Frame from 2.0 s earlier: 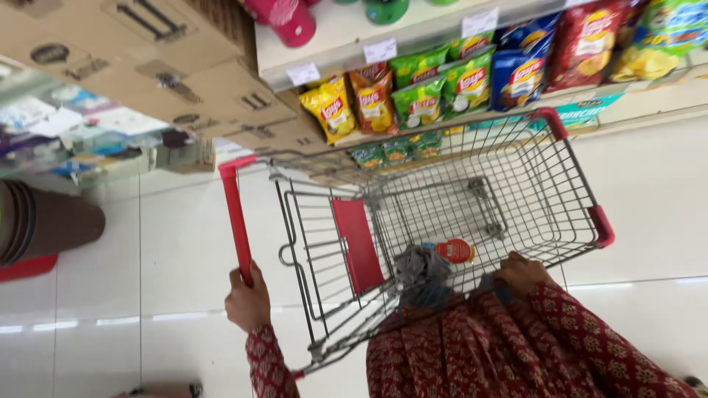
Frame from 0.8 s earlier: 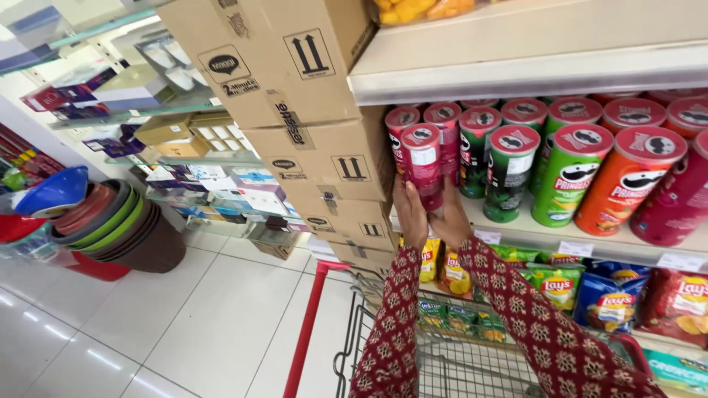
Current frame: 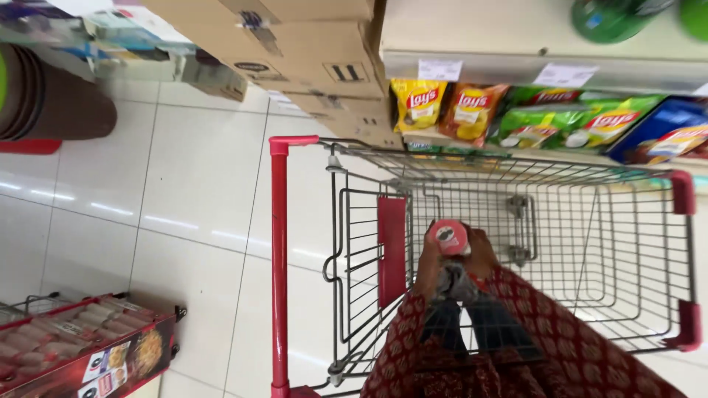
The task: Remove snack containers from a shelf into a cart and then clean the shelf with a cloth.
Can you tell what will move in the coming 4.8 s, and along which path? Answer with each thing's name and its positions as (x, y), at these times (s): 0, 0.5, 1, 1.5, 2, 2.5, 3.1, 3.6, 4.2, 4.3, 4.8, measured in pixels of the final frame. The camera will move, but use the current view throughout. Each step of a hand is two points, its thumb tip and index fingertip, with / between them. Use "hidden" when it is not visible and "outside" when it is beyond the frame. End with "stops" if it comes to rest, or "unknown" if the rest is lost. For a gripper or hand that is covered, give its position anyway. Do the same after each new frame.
short pink Pringles can: (448, 239) (432, 218) (423, 217) (408, 216) stops
short crimson Pringles can: outside outside outside outside (411, 261) (429, 253) hidden hidden hidden (404, 244) (404, 244)
short pink Pringles can: hidden hidden hidden hidden hidden hidden hidden outside (395, 279) (422, 281) (416, 284)
left hand: (430, 237)/(435, 229) (429, 226)/(418, 213) (423, 170)/(419, 156) outside (431, 314)/(394, 220) (428, 251)/(422, 244) (422, 212)/(411, 194) outside (432, 289)/(391, 160) (431, 298)/(412, 223) (421, 285)/(412, 279)
right hand: (444, 257)/(453, 225) (447, 233)/(447, 207) (464, 163)/(453, 149) outside (417, 274)/(445, 214) (434, 274)/(437, 236) (451, 212)/(439, 189) outside (420, 232)/(483, 157) (424, 279)/(468, 225) (426, 299)/(425, 265)

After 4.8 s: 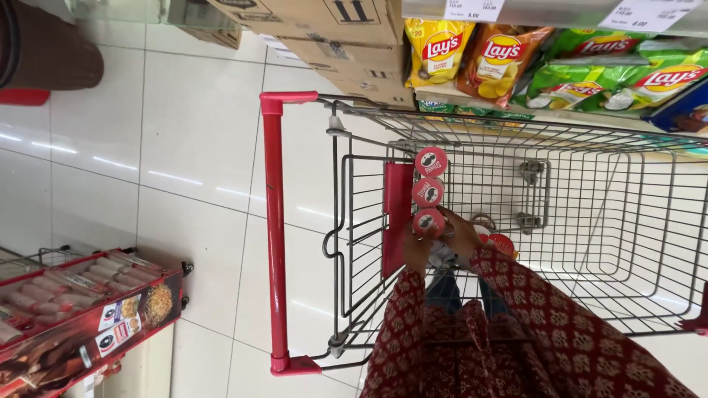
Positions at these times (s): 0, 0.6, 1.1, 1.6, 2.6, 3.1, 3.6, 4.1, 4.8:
short dark green Pringles can: hidden hidden hidden (497, 201) (478, 170) (467, 153) stops
short dark green Pringles can: hidden hidden hidden hidden hidden hidden (496, 225) (455, 196) hidden
left hand: (433, 226)/(422, 220) (530, 138)/(505, 99) outside (491, 209)/(477, 190) outside outside (491, 243)/(463, 206) (457, 204)/(439, 187) (562, 85)/(552, 50)
right hand: (438, 239)/(438, 205) (553, 129)/(595, 76) outside (484, 222)/(502, 178) outside outside (484, 242)/(511, 202) (461, 214)/(464, 186) (594, 113)/(585, 82)

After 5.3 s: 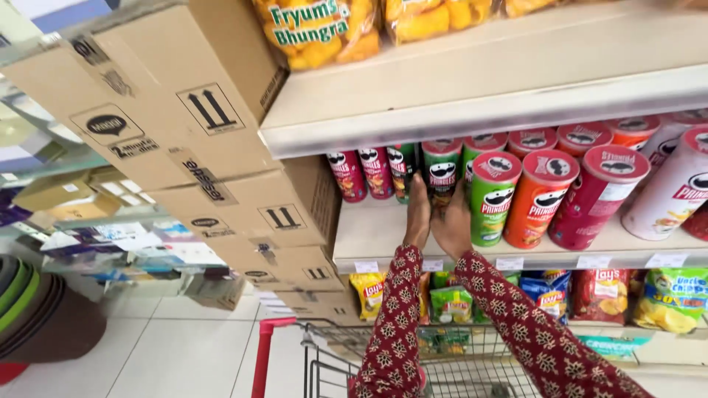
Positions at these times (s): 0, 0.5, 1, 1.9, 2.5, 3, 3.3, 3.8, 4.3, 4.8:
short dark green Pringles can: (441, 174) (436, 342) outside hidden hidden outside stops
tall light green Pringles can: (492, 199) (492, 199) (492, 199) (492, 199) (497, 284) outside (443, 387) (442, 350) stops
tall orange Pringles can: (539, 199) (539, 199) (539, 199) (539, 199) (539, 199) (539, 199) (539, 199) (539, 199) (550, 192) (496, 362)
left hand: (419, 178)/(417, 170) (418, 380)/(416, 330) outside (479, 321)/(457, 295) (521, 330)/(483, 267) outside outside/(432, 392) (475, 346)/(472, 333) (549, 225)/(514, 196) (491, 381)/(481, 348)
right hand: (438, 205)/(460, 174) (434, 368)/(458, 324) outside (502, 303)/(514, 284) (480, 306)/(521, 266) outside outside/(455, 381) (497, 322)/(512, 306) (534, 240)/(568, 223) (493, 394)/(511, 352)

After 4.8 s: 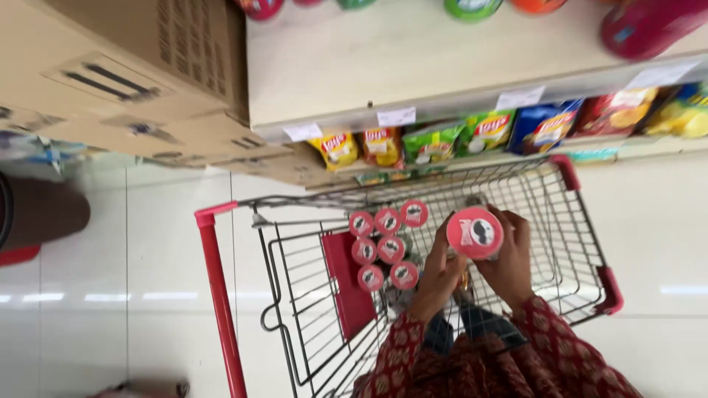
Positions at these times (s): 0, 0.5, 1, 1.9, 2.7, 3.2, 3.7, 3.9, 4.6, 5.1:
tall orange Pringles can: (475, 234) (451, 225) (441, 206) stops
tall magenta Pringles can: (650, 27) (650, 27) (650, 27) (530, 213) (424, 254) (428, 261) (435, 274) (429, 270) (417, 261) (435, 283)
tall light green Pringles can: (472, 9) (472, 9) (472, 9) (472, 9) (472, 9) (472, 9) outside (515, 169) (459, 254) (419, 256)
left hand: (468, 254)/(457, 211) (451, 245)/(437, 228) (490, 205)/(487, 184) (499, 242)/(494, 199) (428, 266)/(410, 247) (496, 81)/(475, 45) (521, 9)/outside (511, 183)/(449, 126) (429, 270)/(419, 245) (444, 304)/(437, 272)
right hand: (468, 248)/(491, 207) (458, 243)/(463, 221) (511, 181)/(531, 163) (501, 228)/(545, 189) (447, 260)/(443, 229) (525, 75)/(558, 24) (465, 81)/outside (468, 202)/(489, 151) (450, 272)/(463, 246) (437, 265)/(432, 246)

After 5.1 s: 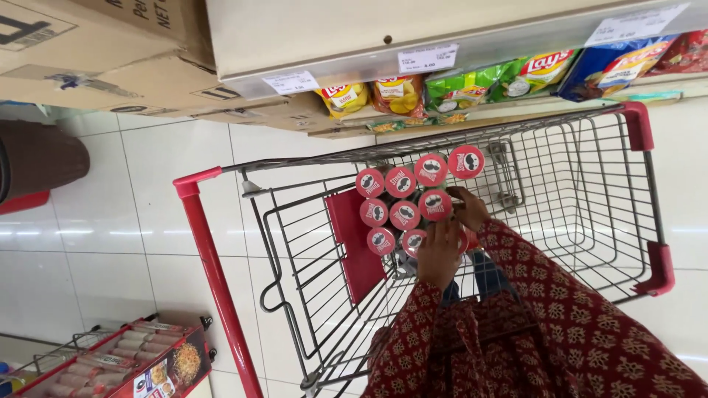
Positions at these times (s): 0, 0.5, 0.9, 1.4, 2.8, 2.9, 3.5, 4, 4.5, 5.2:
tall magenta Pringles can: (451, 234) (499, 175) (500, 146) stops
tall orange Pringles can: hidden hidden hidden outside (466, 182) (465, 182) (461, 186) stops
tall orange Pringles can: hidden hidden hidden hidden hidden hidden hidden (477, 225) (461, 250) (436, 222)
left hand: (458, 251)/(454, 220) (503, 188)/(515, 166) (530, 164)/(536, 139) outside (469, 179)/(453, 163) (500, 150)/(485, 129) outside (470, 234)/(459, 200) (461, 261)/(447, 233) (439, 230)/(424, 210)
right hand: (452, 208)/(449, 188) (519, 174)/(503, 167) (548, 156)/(545, 134) outside (505, 175)/(508, 144) (546, 136)/(561, 103) outside (463, 229)/(486, 193) (455, 254)/(466, 225) (447, 236)/(450, 202)

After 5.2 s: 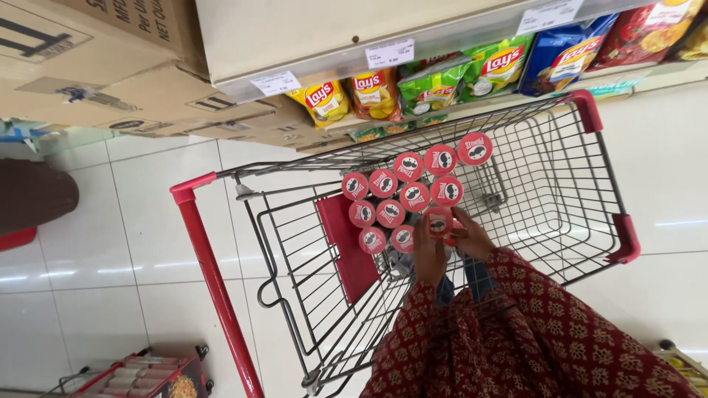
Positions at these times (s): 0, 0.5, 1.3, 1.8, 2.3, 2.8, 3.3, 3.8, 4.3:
shopping cart with red handle: (420, 232) (420, 232) (420, 232) (420, 232) (420, 232) (420, 232) (440, 224) (458, 230) (531, 221)
tall orange Pringles can: (439, 224) hidden hidden (457, 217) stops
tall white Pringles can: hidden hidden hidden (535, 189) (533, 175) (544, 127) stops
left hand: (442, 232)/(425, 214) (533, 142)/(531, 106) outside (483, 206)/(487, 188) (508, 182)/(500, 184) (496, 194)/(487, 179) (491, 319)/(482, 291) (504, 311)/(506, 281) (536, 298)/(531, 273)
right hand: (450, 239)/(450, 205) (574, 107)/(600, 71) outside (500, 206)/(514, 180) (498, 197)/(516, 165) (514, 180)/(531, 142) (529, 269)/(547, 267) (544, 258)/(558, 258) (565, 245)/(580, 251)

